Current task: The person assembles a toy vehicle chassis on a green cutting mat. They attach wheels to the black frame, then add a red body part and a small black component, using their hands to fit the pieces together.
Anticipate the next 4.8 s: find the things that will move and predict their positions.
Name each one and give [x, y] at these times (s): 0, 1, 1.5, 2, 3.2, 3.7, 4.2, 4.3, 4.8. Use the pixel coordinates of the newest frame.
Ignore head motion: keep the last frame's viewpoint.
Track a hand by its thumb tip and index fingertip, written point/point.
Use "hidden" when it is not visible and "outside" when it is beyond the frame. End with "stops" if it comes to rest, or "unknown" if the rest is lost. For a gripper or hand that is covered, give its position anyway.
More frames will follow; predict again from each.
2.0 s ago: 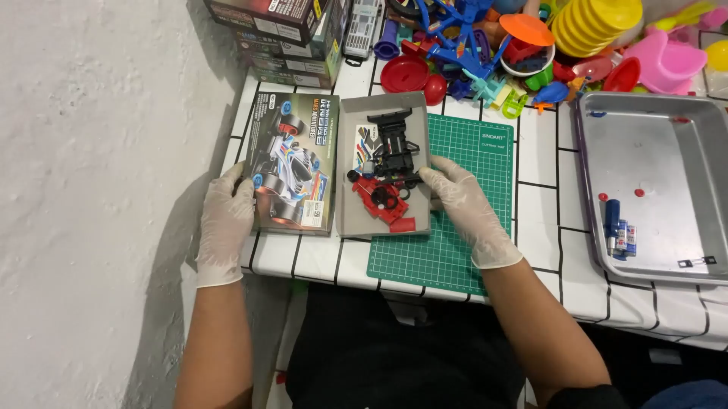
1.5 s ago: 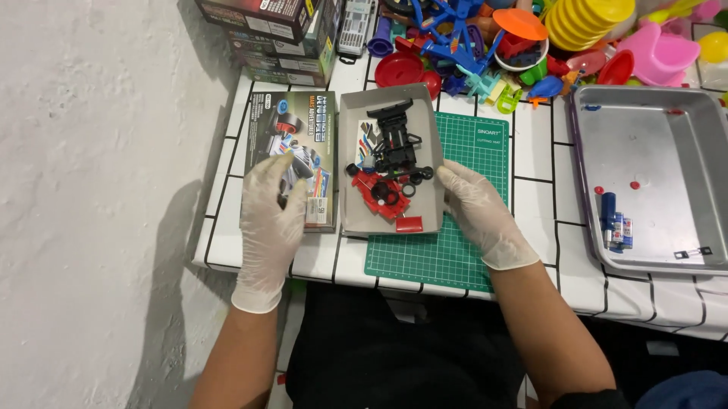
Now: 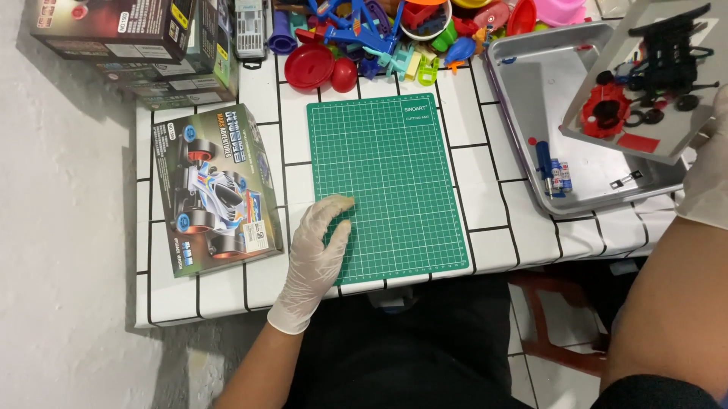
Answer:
gray cardboard box base: [648, 80] [636, 58] [625, 55] [670, 61] [208, 184] [275, 140] [240, 174] [246, 169] [275, 135]
printed toy car box lid: [216, 189] [216, 189] [216, 189] [216, 189] [216, 189] [216, 189] [180, 174] [182, 174] [163, 164]
black toy car chassis: [668, 52] [541, 93] stops
red toy car body: [604, 110] [569, 137] stops
colorful sticker sheet: hidden [621, 78] [579, 106] stops
small red spoiler: [638, 143] [622, 127] hidden hidden hidden hidden hidden hidden hidden
left hand: [349, 220]/[351, 203] [346, 219]/[351, 202] [347, 219]/[351, 202] [347, 220]/[350, 203] [162, 248]/[151, 210] [210, 241]/[147, 214] [285, 248]/[192, 209] [278, 252]/[187, 205] [116, 278]/[143, 221]
right hand: [712, 88]/[711, 85] [643, 84]/[682, 60] [636, 96]/[681, 48] [686, 76]/[716, 70] [281, 189]/[284, 168] [343, 156]/[335, 135] [305, 185]/[298, 164] [312, 181]/[303, 161] [348, 176]/[342, 140]

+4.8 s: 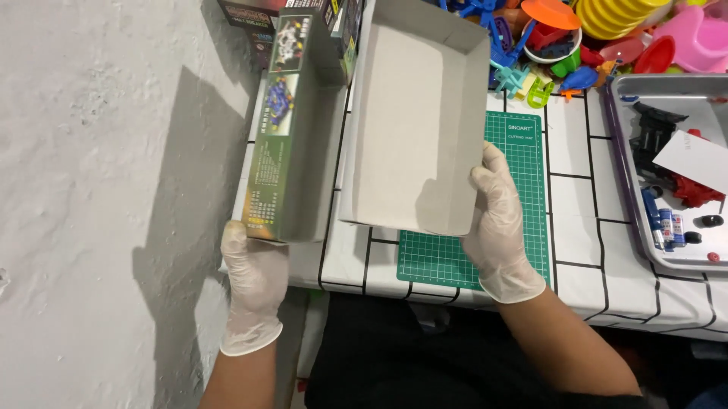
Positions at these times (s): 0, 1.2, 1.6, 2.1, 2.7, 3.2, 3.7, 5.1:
gray cardboard box base: [419, 119] [330, 166] [333, 162] [328, 154] [329, 150] [322, 149] [337, 149] [337, 149]
printed toy car box lid: [290, 131] hidden hidden hidden hidden hidden [392, 152] [392, 152]
blue screwdriver: [652, 212] [652, 212] [652, 212] [652, 212] [652, 212] [652, 212] hidden [667, 201]
left hand: [248, 217]/[267, 176] [302, 242]/[276, 179] [316, 238]/[306, 198] [309, 222]/[301, 201] [303, 220]/[293, 196] [294, 219]/[283, 208] [422, 224]/[419, 184] [490, 151]/[488, 133]
right hand: [471, 173]/[466, 139] [376, 230]/[390, 161] [376, 224]/[374, 214] [372, 223]/[364, 200] [378, 217]/[370, 193] [363, 242]/[349, 208] [677, 197]/[711, 156] [666, 218]/[675, 200]

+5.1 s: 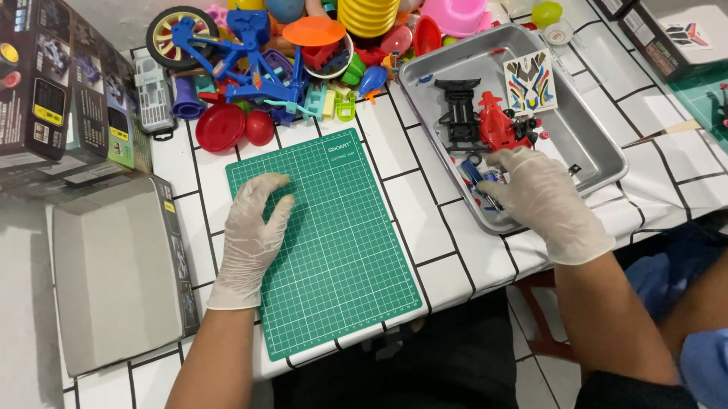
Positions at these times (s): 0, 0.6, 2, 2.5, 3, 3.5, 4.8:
black toy car chassis: [461, 115] [461, 115] [461, 115] [460, 119] [469, 116] [386, 137] [312, 222]
red toy car body: [495, 123] [495, 123] [491, 124] [485, 128] [478, 133] stops
blue screwdriver: [473, 174] [544, 122] hidden [553, 139] stops
left hand: [292, 196]/[285, 178] [289, 195]/[287, 180] [290, 195]/[287, 184] [290, 196]/[287, 183] [291, 195]/[286, 180] [282, 192]/[277, 171] [274, 189]/[272, 189]
right hand: [486, 185]/[489, 163] [535, 142]/[547, 141] [489, 157]/[495, 134] [452, 141]/[454, 119] [450, 112]/[453, 95] [393, 164]/[394, 138] [322, 182]/[308, 175]

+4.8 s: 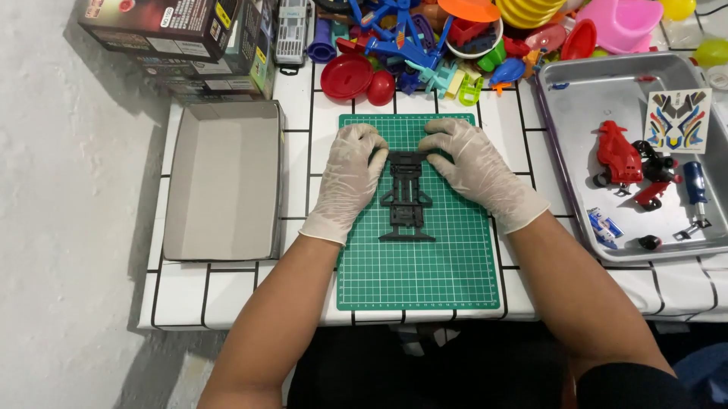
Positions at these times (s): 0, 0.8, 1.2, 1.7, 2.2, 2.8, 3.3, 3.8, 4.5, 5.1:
left hand: [386, 151]/[384, 151] [387, 148]/[384, 149] [388, 150]/[384, 148] [387, 150]/[385, 147] [384, 150]/[385, 149] [391, 142]/[390, 140] [393, 141]/[396, 133] [393, 138]/[398, 126] [393, 141]/[399, 130] [396, 142]/[402, 133]
right hand: [428, 160]/[418, 148] [428, 155]/[421, 145] [425, 155]/[421, 145] [424, 156]/[421, 145] [423, 155]/[421, 145] [425, 150]/[423, 139] [427, 148]/[427, 132] [435, 142]/[433, 129] [437, 141]/[438, 133] [436, 143]/[436, 135]

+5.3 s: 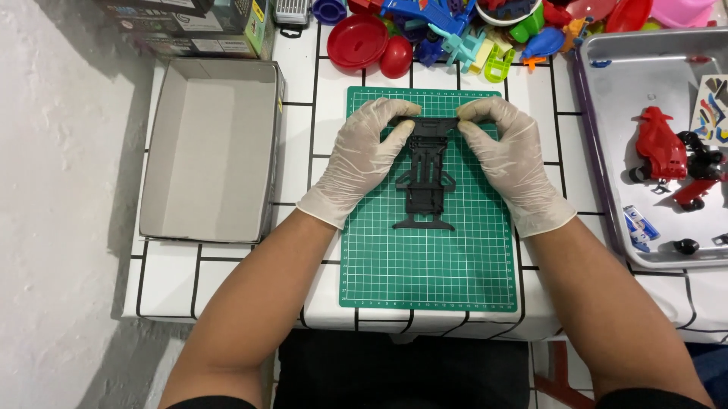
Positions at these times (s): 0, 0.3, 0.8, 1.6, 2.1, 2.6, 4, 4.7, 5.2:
left hand: [414, 120]/[421, 110] [413, 123]/[420, 113] [407, 137]/[414, 124] [413, 140]/[418, 129] [421, 159]/[422, 130] [420, 154]/[423, 123] [421, 143]/[424, 116] stops
right hand: [456, 123]/[458, 114] [454, 124]/[458, 115] [455, 135]/[456, 121] [440, 145]/[437, 139] [438, 145]/[437, 142] [608, 100]/[620, 73] [693, 124]/[682, 111] [717, 171]/[695, 164] [670, 149]/[667, 145]

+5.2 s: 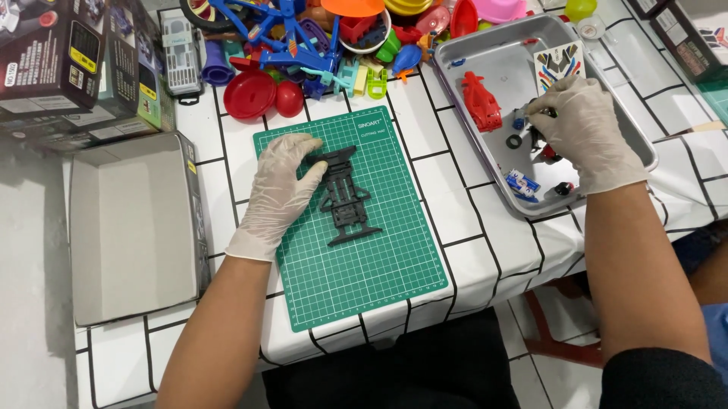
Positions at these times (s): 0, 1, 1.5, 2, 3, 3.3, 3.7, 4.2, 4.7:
small black component: hidden hidden [534, 108] [537, 101] [333, 160] stops
left hand: [323, 166]/[320, 143] [321, 166]/[318, 143] [321, 166]/[318, 144] [322, 166]/[319, 145] [326, 161]/[327, 143] [323, 159]/[326, 150] [322, 157]/[323, 153] [328, 163]/[327, 156] [323, 163]/[325, 158]
right hand: [533, 115]/[530, 112] [518, 114]/[517, 111] [521, 114]/[518, 114] [525, 105]/[524, 109] [340, 166]/[340, 164] [342, 168]/[332, 161] [332, 169]/[325, 155] [319, 170]/[326, 172] [337, 161]/[336, 164]

